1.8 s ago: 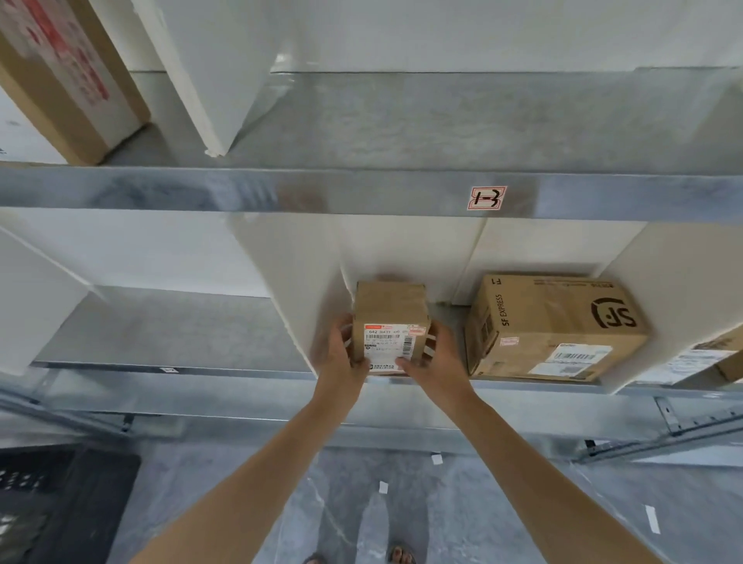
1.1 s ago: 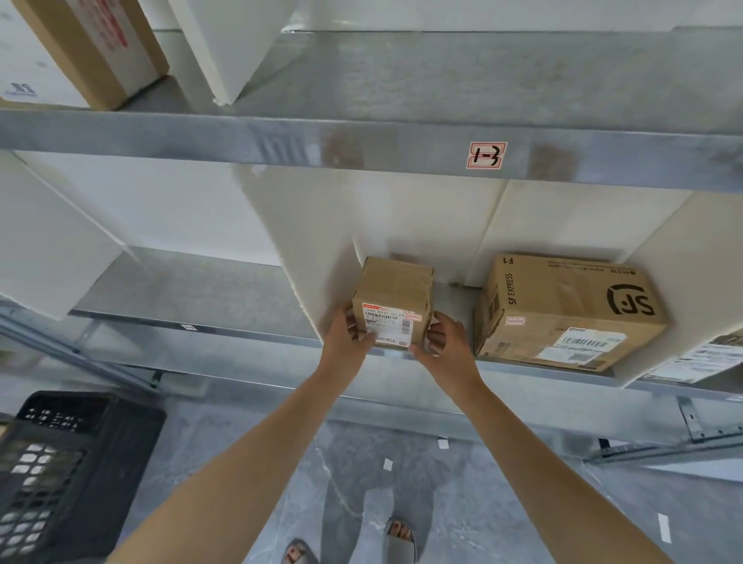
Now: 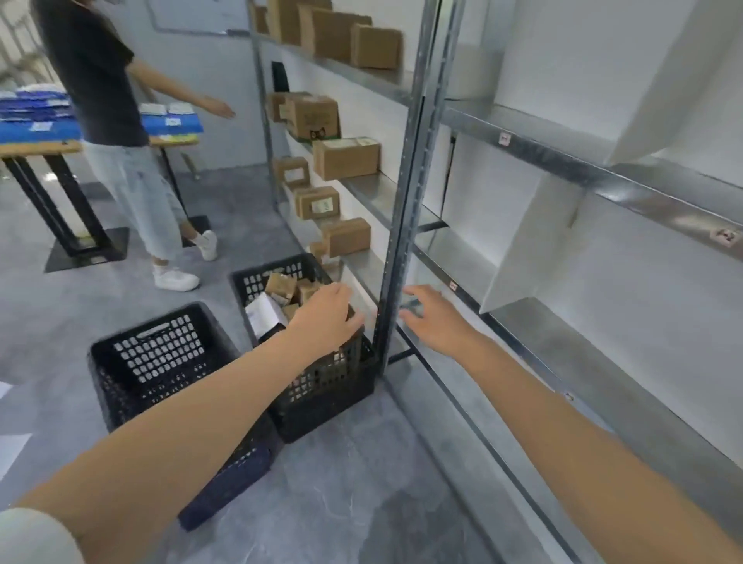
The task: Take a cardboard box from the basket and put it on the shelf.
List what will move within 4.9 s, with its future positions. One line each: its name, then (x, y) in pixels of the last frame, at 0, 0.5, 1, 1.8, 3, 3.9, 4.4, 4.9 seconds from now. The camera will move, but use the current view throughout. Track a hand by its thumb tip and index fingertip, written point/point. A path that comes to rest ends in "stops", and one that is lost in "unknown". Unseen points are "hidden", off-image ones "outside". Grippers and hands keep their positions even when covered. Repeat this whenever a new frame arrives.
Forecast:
white box with black print: (266, 316) (266, 316) (266, 316) (266, 316) (273, 287) (243, 163) (238, 154) (238, 140)
left hand: (361, 307)/(350, 295) (268, 261)/(260, 261) (263, 241)/(255, 241) (262, 291)/(259, 290) (270, 282)/(261, 286) (233, 152)/(231, 152) (228, 146)/(198, 114) (206, 125)/(197, 135)
right hand: (400, 310)/(404, 289) (306, 261)/(309, 246) (296, 237)/(295, 230) (279, 281)/(282, 282) (275, 279)/(281, 280) (251, 143)/(254, 175) (243, 144)/(256, 165) (250, 141)/(266, 137)

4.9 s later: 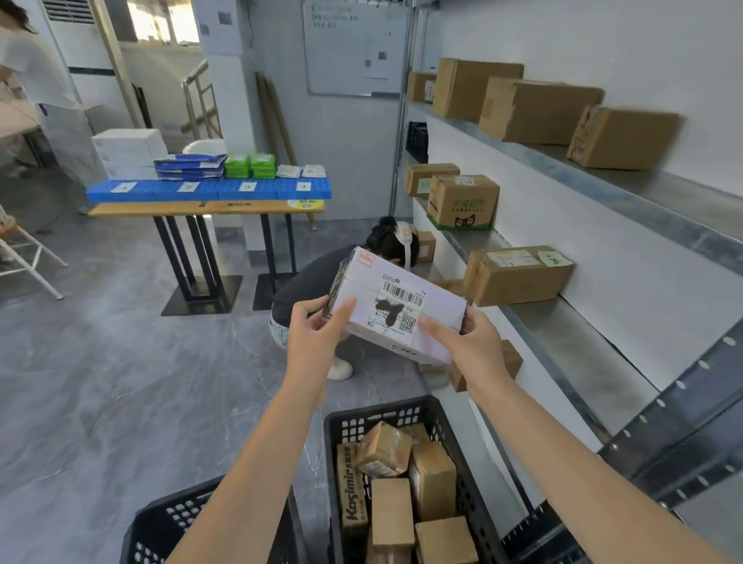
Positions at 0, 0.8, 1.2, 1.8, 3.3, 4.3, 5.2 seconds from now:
white box with black print: (397, 307) (391, 260) (410, 263) outside hidden hidden hidden
left hand: (356, 300)/(335, 301) (311, 258)/(297, 243) (320, 257)/(306, 239) outside/(661, 309) unknown
right hand: (422, 319)/(444, 304) (457, 250)/(460, 234) (493, 248)/(491, 231) outside unknown

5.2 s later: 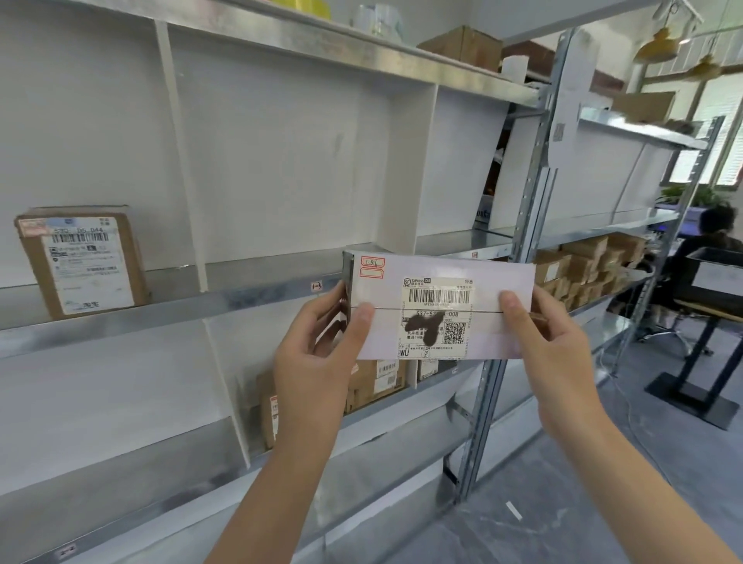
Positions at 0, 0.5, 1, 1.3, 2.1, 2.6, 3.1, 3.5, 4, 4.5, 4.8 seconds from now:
white box with black print: (440, 307) (381, 260) (387, 238) (381, 238) (377, 237) (387, 233) (381, 239) hidden hidden hidden hidden
left hand: (366, 311)/(349, 284) (334, 265)/(322, 249) (350, 242)/(337, 230) (346, 243)/(336, 233) (342, 248)/(336, 236) (347, 245)/(334, 235) (234, 330)/(220, 326) outside unknown
right hand: (511, 294)/(504, 275) (428, 247)/(429, 236) (419, 231)/(417, 224) (408, 229)/(405, 220) (400, 245)/(402, 220) (415, 237)/(412, 217) (277, 318)/(260, 318) outside unknown

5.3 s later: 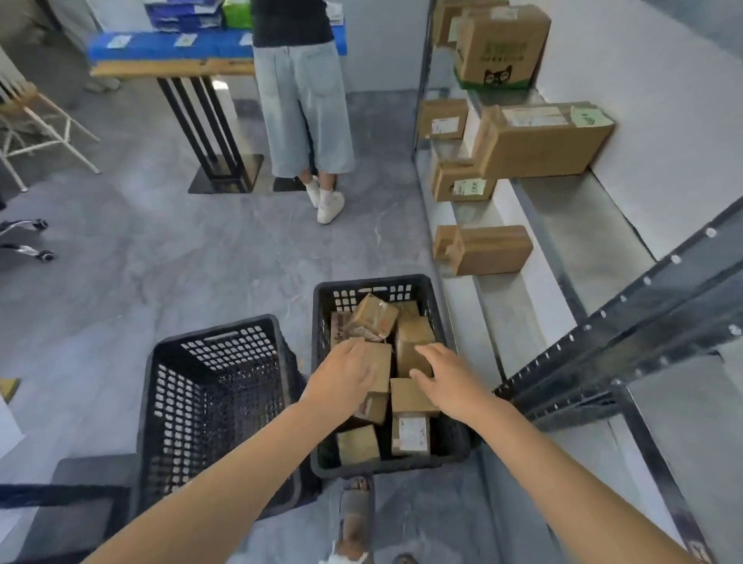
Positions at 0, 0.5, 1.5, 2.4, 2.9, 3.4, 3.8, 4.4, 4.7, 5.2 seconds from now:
brown cardboard box marked 5082: (358, 445) (358, 445) (358, 434) (334, 335) (342, 217) (322, 180) (336, 162) (339, 155) (347, 154) (325, 143)
left hand: (373, 359)/(366, 336) (346, 388)/(343, 382) (338, 427)/(333, 440) (322, 334)/(317, 341) (322, 232)/(319, 244) (300, 200)/(288, 189) (314, 183)/(300, 166) (330, 169)/(312, 170) (325, 170)/(318, 168) (288, 178)/(289, 169)
right hand: (411, 367)/(415, 340) (384, 387)/(390, 377) (367, 423)/(372, 430) (358, 326)/(358, 340) (380, 243)/(385, 229) (377, 192)/(369, 195) (371, 172)/(384, 168) (391, 152)/(379, 158) (382, 174)/(366, 177) (358, 157)/(372, 142)

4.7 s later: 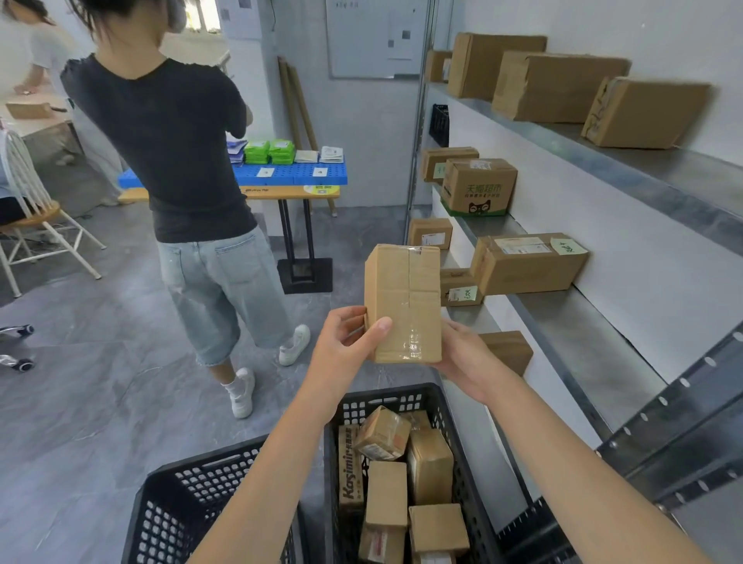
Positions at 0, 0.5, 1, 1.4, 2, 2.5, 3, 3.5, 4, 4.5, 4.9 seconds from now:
brown cardboard box marked 5082: (403, 303) (384, 294) (378, 309) (376, 296) (389, 301) (381, 303) (400, 287) (398, 284) (409, 288) (468, 322) (561, 363)
left hand: (390, 321)/(370, 309) (341, 318)/(342, 309) (368, 325)/(324, 271) (371, 328)/(328, 279) (340, 293)/(339, 292) (346, 297)/(343, 285) (369, 304)/(357, 300) (367, 291)/(358, 268) (377, 295)/(370, 270) (435, 326)/(431, 302) (517, 361)/(515, 329)
right hand: (425, 313)/(406, 313) (409, 303)/(416, 288) (401, 321)/(409, 289) (393, 316)/(400, 307) (418, 302)/(433, 276) (407, 300)/(424, 267) (416, 287)/(420, 276) (414, 284)/(426, 257) (425, 289)/(438, 263) (483, 325)/(496, 302) (587, 372)/(612, 340)

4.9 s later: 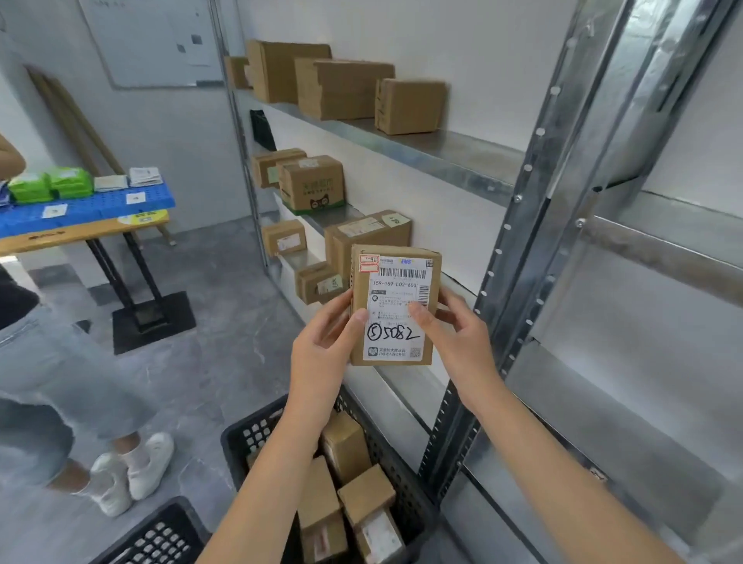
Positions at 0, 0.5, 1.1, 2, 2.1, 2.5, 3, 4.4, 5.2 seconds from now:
brown cardboard box marked 5082: (395, 305) (581, 541) hidden hidden hidden hidden hidden hidden hidden
left hand: (363, 314)/(357, 291) (516, 521)/(507, 464) unknown
right hand: (411, 304)/(422, 276) (601, 525)/(620, 460) unknown

